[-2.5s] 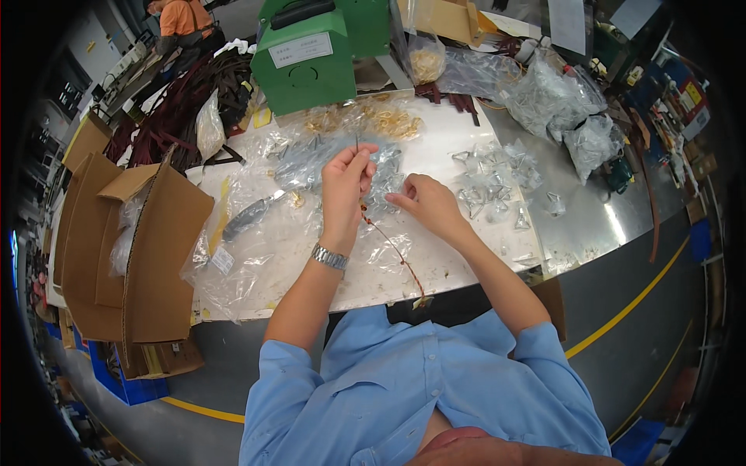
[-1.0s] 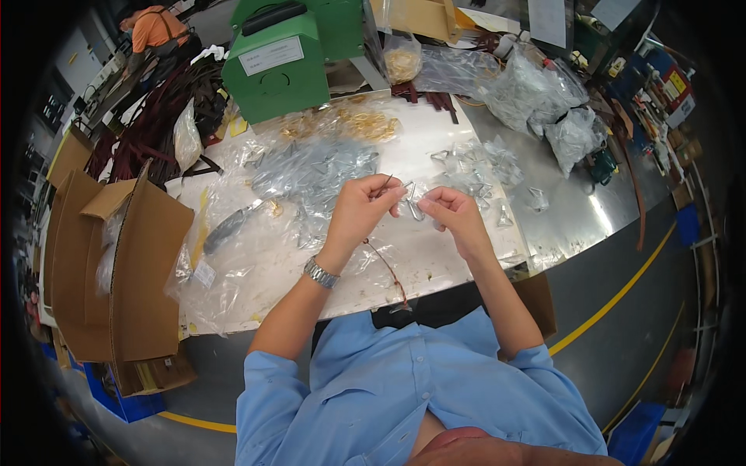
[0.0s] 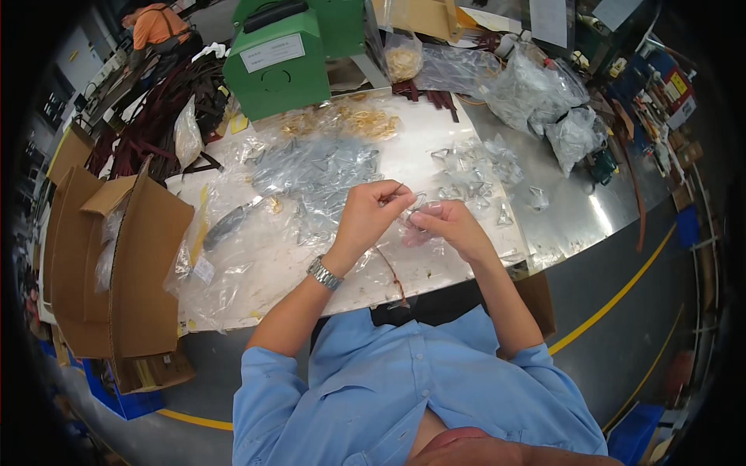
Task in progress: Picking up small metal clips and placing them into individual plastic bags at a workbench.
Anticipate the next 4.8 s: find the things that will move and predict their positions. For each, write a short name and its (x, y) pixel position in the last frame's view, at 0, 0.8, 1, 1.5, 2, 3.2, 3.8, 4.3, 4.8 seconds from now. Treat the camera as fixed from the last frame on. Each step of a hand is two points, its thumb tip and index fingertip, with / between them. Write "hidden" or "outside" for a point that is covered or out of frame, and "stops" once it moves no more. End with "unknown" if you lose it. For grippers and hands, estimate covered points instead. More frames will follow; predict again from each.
thin metal pick with red beaded cord: (373, 242) (388, 251) (381, 254) (376, 243) (378, 248) (381, 250) (364, 237) (377, 247) (378, 250)
triangular silver metal clip: (415, 210) (432, 198) (432, 214) (410, 192) (417, 199) (417, 203) (433, 213) (423, 213) (418, 226)
small clear plastic bag: (415, 224) (427, 194) (438, 196) (434, 198) (433, 201) (431, 206) (441, 202) (428, 210) (420, 213)
left hand: (409, 198)/(408, 199) (426, 209)/(431, 211) (429, 219)/(431, 221) (404, 187)/(411, 189) (411, 196)/(412, 197) (407, 196)/(403, 209) (400, 188)/(406, 200) (412, 207)/(420, 206) (421, 219)/(422, 219)
right hand: (417, 216)/(408, 216) (461, 175)/(436, 172) (457, 182)/(435, 183) (455, 186)/(435, 189) (451, 190)/(430, 193) (444, 200)/(424, 194) (440, 204)/(432, 186) (428, 222)/(415, 203) (424, 234)/(408, 222)

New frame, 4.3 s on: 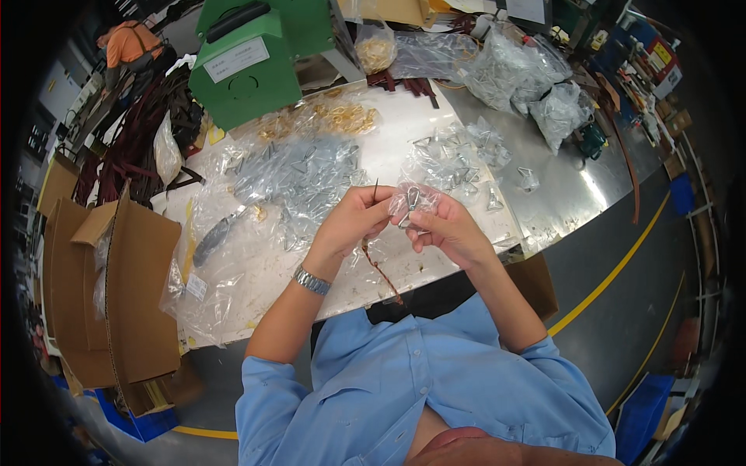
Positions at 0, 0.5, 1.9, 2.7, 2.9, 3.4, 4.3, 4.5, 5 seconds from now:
thin metal pick with red beaded cord: (365, 245) (367, 248) (372, 262) (317, 211) (317, 208) (313, 205) (330, 239) (339, 245) (350, 248)
triangular silver metal clip: (409, 206) (405, 219) (420, 232) hidden hidden hidden hidden hidden hidden
small clear plastic bag: (414, 203) (406, 207) (418, 223) hidden hidden hidden hidden hidden hidden
small clear plastic bag: hidden hidden hidden hidden hidden hidden (389, 195) (384, 201) (422, 168)
left hand: (396, 200)/(405, 199) (408, 212)/(409, 212) (409, 221)/(423, 215) (311, 153)/(322, 147) (313, 148)/(323, 143) (304, 146)/(315, 139) (361, 170)/(354, 160) (374, 192)/(371, 187) (375, 211)/(375, 199)
right hand: (414, 215)/(400, 196) (411, 228)/(395, 217) (425, 227)/(416, 236) (374, 235)/(373, 215) (363, 247)/(368, 235) (346, 183)/(364, 170) (394, 173)/(388, 180) (389, 181)/(381, 188) (421, 165)/(418, 168)

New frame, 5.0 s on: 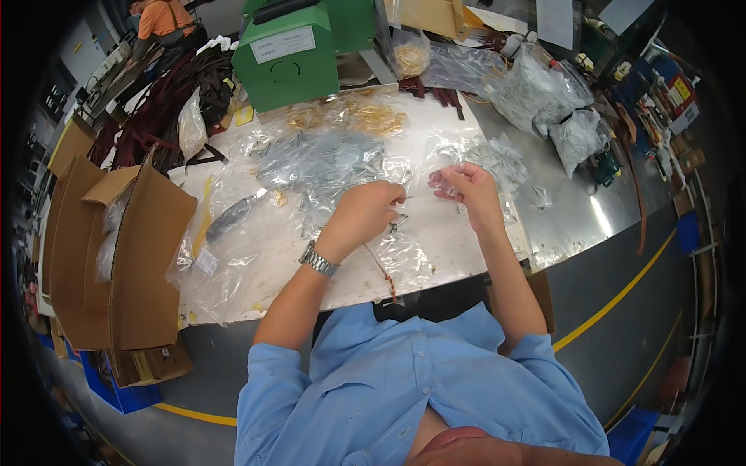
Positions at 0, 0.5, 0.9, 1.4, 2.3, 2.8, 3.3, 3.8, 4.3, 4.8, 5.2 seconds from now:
thin metal pick with red beaded cord: (365, 243) (356, 231) (377, 238) (383, 242) (383, 243) (387, 235) (384, 242) (395, 256) (367, 226) (387, 242) (387, 248)
triangular silver metal clip: (396, 220) (399, 187) (435, 207) (425, 194) (422, 228) (419, 211) (429, 199) (423, 216) (434, 204) (434, 231) (429, 226)
small clear plastic bag: (444, 175) (446, 195) (446, 188) (437, 189) (418, 216) (413, 205) (425, 194) (421, 210) (435, 193) (427, 211) (421, 214)
left hand: (394, 210)/(395, 199) (390, 194)/(389, 185) (421, 206)/(421, 205) (416, 196)/(416, 198) (425, 214)/(423, 215) (410, 200)/(416, 196) (416, 207)/(434, 192) (418, 214)/(423, 218) (408, 191)/(413, 168) (429, 217)/(434, 209) (427, 210)/(418, 214)
right hand: (444, 171)/(439, 174) (454, 181)/(444, 182) (457, 171)/(447, 177) (453, 179)/(440, 176) (426, 226)/(404, 211) (424, 222)/(418, 221) (445, 218)/(442, 199) (442, 228)/(439, 217) (438, 209)/(437, 218) (445, 228)/(429, 240) (422, 230)/(420, 230)

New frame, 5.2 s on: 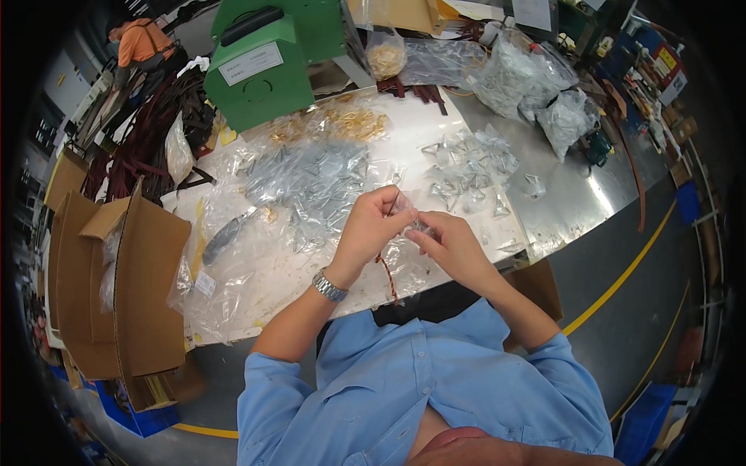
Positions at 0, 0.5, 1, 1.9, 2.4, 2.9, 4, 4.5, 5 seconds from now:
thin metal pick with red beaded cord: (379, 254) (366, 246) (375, 265) (340, 221) (346, 223) (357, 238) (376, 242) (370, 237) (369, 249)
small clear plastic bag: (410, 217) (412, 217) (420, 229) hidden hidden hidden hidden hidden hidden
small clear plastic bag: hidden hidden hidden hidden hidden (399, 175) (403, 190) (426, 180) (413, 194)
left hand: (415, 212)/(407, 217) (398, 207)/(410, 200) (418, 233)/(434, 222) (349, 163)/(360, 162) (353, 164)/(364, 162) (393, 185)/(390, 175) (408, 200)/(409, 203) (392, 187)/(398, 190) (393, 185)/(392, 190)
right hand: (413, 233)/(411, 232) (429, 229)/(422, 239) (427, 233)/(421, 244) (396, 194)/(386, 177) (403, 188)/(402, 182) (410, 170)/(397, 167) (414, 179)/(403, 185) (441, 164)/(425, 174) (433, 175)/(412, 178)

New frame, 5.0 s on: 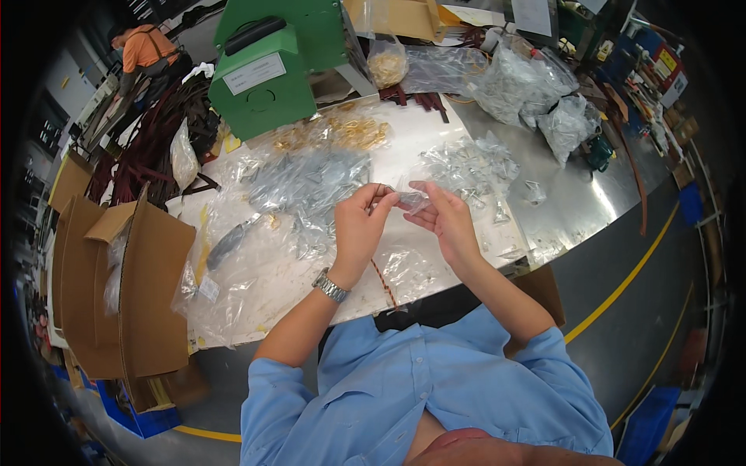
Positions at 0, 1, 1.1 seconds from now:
triangular silver metal clip: (404, 200) (406, 231) (405, 232)
small clear plastic bag: (414, 202) (409, 218) (409, 218)
left hand: (394, 193)/(393, 198) (407, 214)/(410, 215) (408, 214)/(410, 215)
right hand: (434, 183)/(413, 185) (411, 230)/(400, 214) (413, 229)/(400, 215)

